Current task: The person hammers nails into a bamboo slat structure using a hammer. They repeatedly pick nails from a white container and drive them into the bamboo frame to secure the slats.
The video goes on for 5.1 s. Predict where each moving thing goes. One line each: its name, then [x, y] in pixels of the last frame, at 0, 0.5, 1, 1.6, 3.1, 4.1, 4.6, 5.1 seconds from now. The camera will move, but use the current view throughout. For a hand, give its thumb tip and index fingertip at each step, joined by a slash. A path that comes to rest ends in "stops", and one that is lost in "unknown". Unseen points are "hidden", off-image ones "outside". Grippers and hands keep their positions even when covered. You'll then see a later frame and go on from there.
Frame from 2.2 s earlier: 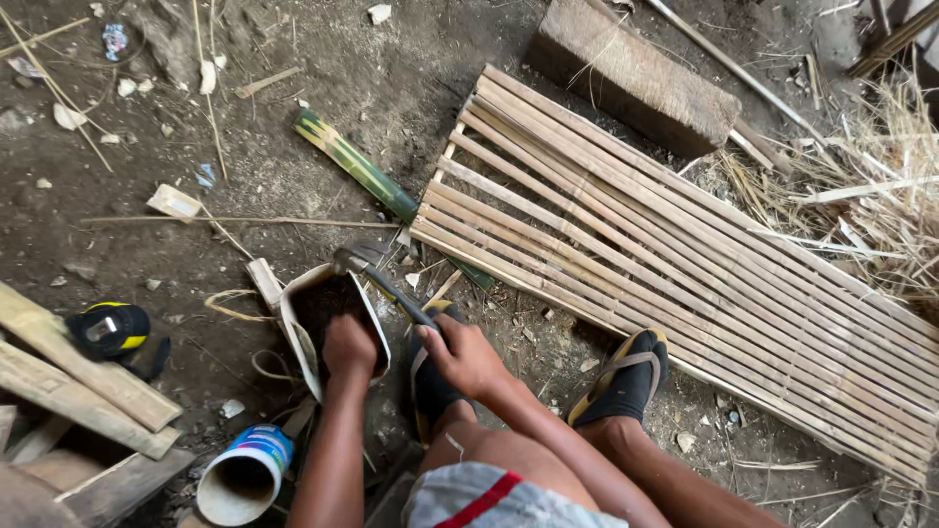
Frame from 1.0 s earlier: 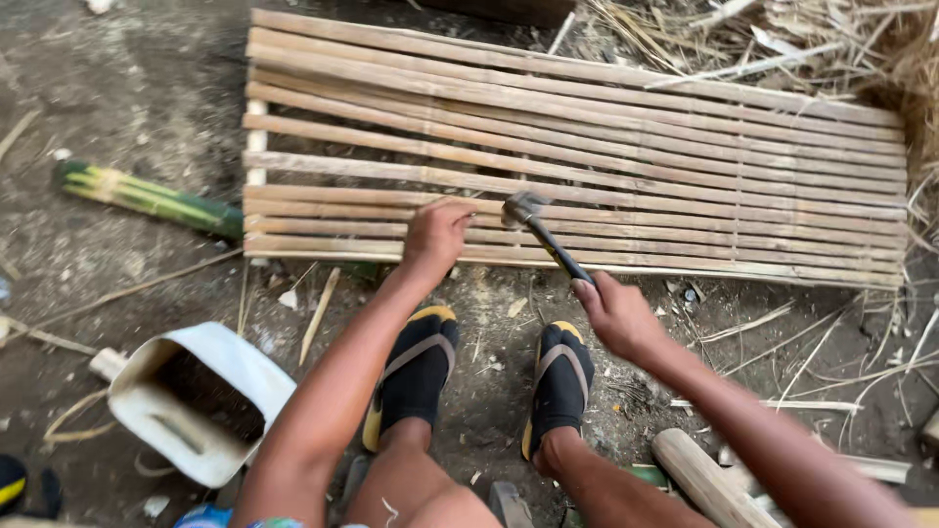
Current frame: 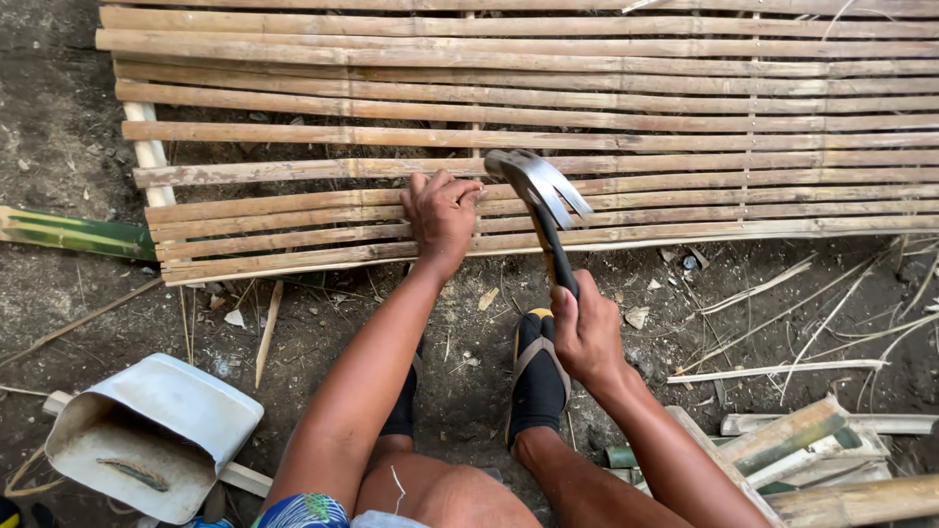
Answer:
claw hammer with black and yellow handle: [547, 232] [540, 242] [603, 221] [563, 234] [223, 357] [274, 210] [226, 186] [222, 182]
left hand: [477, 191]/[476, 191] [450, 192]/[434, 184] [447, 184]/[437, 182] [452, 187]/[441, 186] [163, 398]/[174, 392] [194, 191]/[190, 186] [191, 190]/[190, 182] [287, 216]/[254, 176]
right hand: [558, 282]/[559, 288] [553, 290]/[556, 307] [601, 312]/[582, 316] [547, 270]/[552, 285] [272, 376]/[313, 377] [308, 246]/[346, 264] [272, 231]/[309, 253] [277, 245]/[305, 268]

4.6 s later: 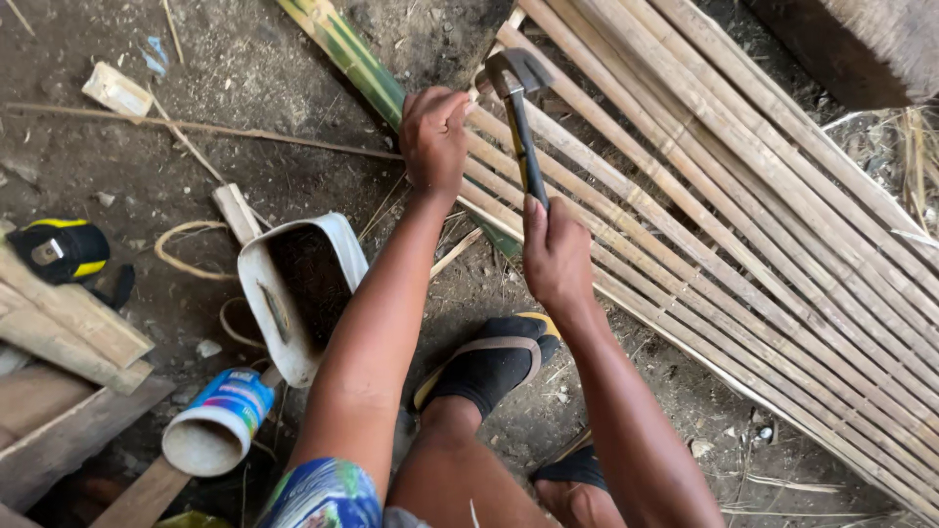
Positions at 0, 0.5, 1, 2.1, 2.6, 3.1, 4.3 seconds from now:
claw hammer with black and yellow handle: [522, 135] [557, 144] [576, 106] [402, 268] [531, 327] [679, 318] [792, 356]
pale mottled bamboo slat: [701, 268] [701, 268] [701, 268] [701, 268] [701, 268] [701, 268] [689, 289]
left hand: [458, 101]/[464, 95] [511, 179]/[512, 128] [506, 174]/[516, 131] [347, 269]/[352, 266] [387, 274]/[377, 272] [675, 246]/[683, 240] [629, 248]/[635, 237]
right hand: [533, 199]/[531, 233] [565, 230]/[549, 255] [563, 210]/[540, 225] [438, 318]/[453, 323] [575, 375]/[588, 391] [671, 359]/[653, 373] [756, 416]/[718, 408]

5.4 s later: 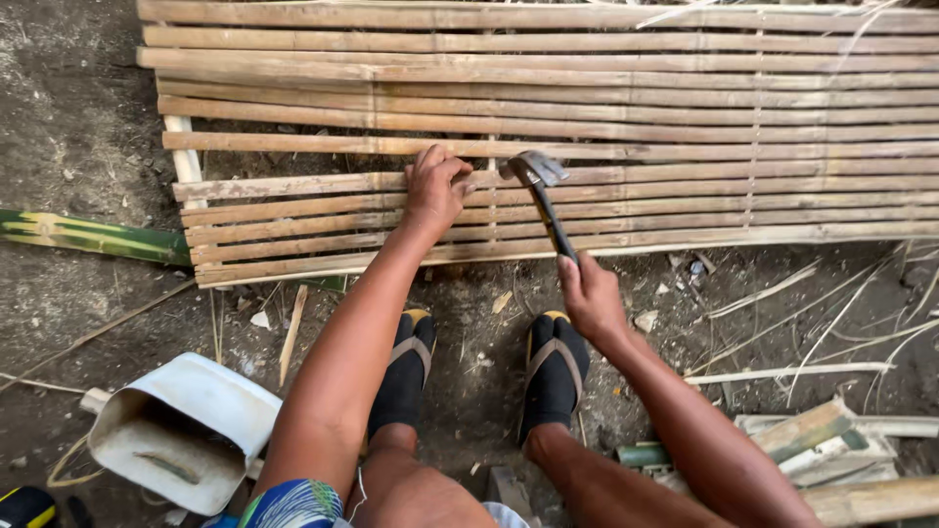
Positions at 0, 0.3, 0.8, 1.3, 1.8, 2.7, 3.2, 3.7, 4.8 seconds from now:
claw hammer with black and yellow handle: [547, 213] [480, 252] [285, 383] [295, 305] [292, 194] [297, 180] [271, 156] [389, 151] [262, 361]
pale mottled bamboo slat: [584, 176] [543, 157] stops
left hand: [471, 187]/[469, 172] [316, 274]/[303, 253] [266, 385]/[283, 390] [193, 394]/[189, 383] [224, 180]/[220, 165] [329, 195]/[305, 163] [338, 200]/[315, 159] [337, 201]/[310, 156] [242, 368]/[242, 366]
right hand: [559, 256]/[565, 274] [523, 295]/[542, 304] [333, 399]/[362, 386] [335, 343]/[364, 349] [325, 229]/[358, 244] [334, 237]/[362, 259] [302, 267]/[321, 269] [313, 194]/[317, 249] [309, 379]/[335, 367]

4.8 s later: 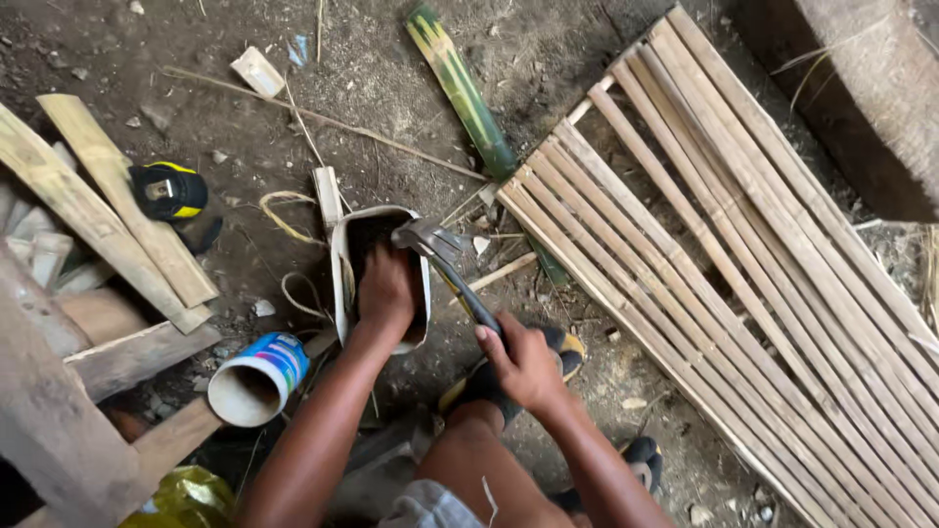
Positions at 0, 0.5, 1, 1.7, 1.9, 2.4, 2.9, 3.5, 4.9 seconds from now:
claw hammer with black and yellow handle: [455, 282] [522, 360] [746, 376] [744, 385] [723, 369] [726, 389] [771, 380] [739, 401] [478, 286]
tan bamboo slat: [739, 286] [739, 286] [739, 286] [783, 378] [772, 372] [766, 378] [758, 370] [741, 324] [741, 324]
left hand: [395, 253]/[392, 250] [411, 264]/[410, 256] [712, 302]/[712, 300] [714, 305]/[719, 302] [704, 302]/[709, 294] [672, 282]/[673, 271] [677, 283]/[677, 273] [672, 285]/[691, 266] [398, 272]/[400, 262]
right hand: [482, 332]/[494, 338] [559, 416]/[571, 422] [722, 425]/[703, 440] [723, 415]/[701, 421] [705, 407]/[684, 416] [709, 439]/[681, 446] [742, 432]/[718, 426] [715, 419]/[697, 416] [496, 342]/[504, 365]

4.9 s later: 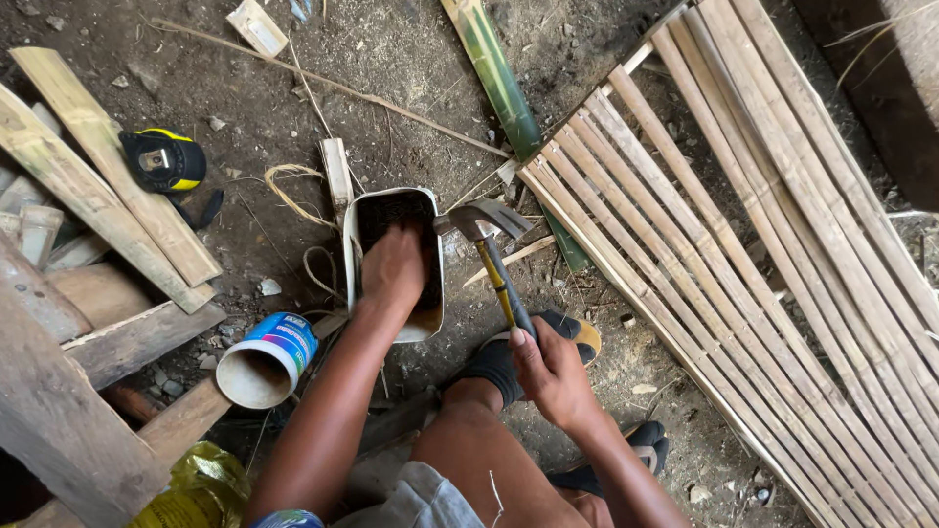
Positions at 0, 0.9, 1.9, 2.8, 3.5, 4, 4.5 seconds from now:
claw hammer with black and yellow handle: [496, 271] [660, 154] [687, 150] outside [592, 208] [475, 312] [465, 319]
left hand: [407, 251]/[410, 239] [566, 85]/[568, 62] [609, 90]/[612, 71] [636, 180]/[651, 142] [529, 226]/[548, 195] [414, 255]/[414, 254] [410, 258]/[417, 251]
right hand: [515, 331]/[520, 354] [642, 215]/[636, 244] [668, 210]/[651, 239] [774, 215]/[723, 220] [599, 271]/[598, 295] [502, 361]/[518, 362] [503, 376]/[520, 382]

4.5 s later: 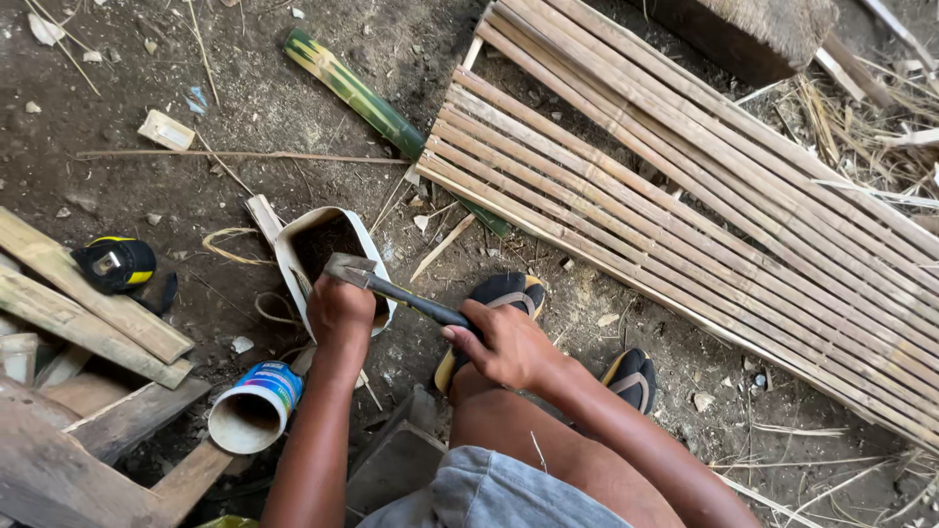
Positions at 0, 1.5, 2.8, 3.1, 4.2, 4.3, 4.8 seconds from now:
claw hammer with black and yellow handle: [403, 296] [689, 243] [692, 241] [702, 249] [490, 255] [432, 258] [417, 251]
tan bamboo slat: [679, 179] [738, 230] [726, 238] [733, 239] [670, 187] stops
left hand: [355, 276]/[360, 269] [649, 198]/[660, 193] [623, 194]/[616, 191] [625, 195]/[619, 190] [329, 262]/[326, 254] [350, 282]/[352, 277] [353, 257]/[345, 254]
right hand: [449, 331]/[472, 336] [685, 281]/[677, 295] [682, 285]/[667, 300] [710, 294]/[693, 299] [535, 290]/[547, 302] [477, 287]/[497, 295] [448, 281]/[461, 289]

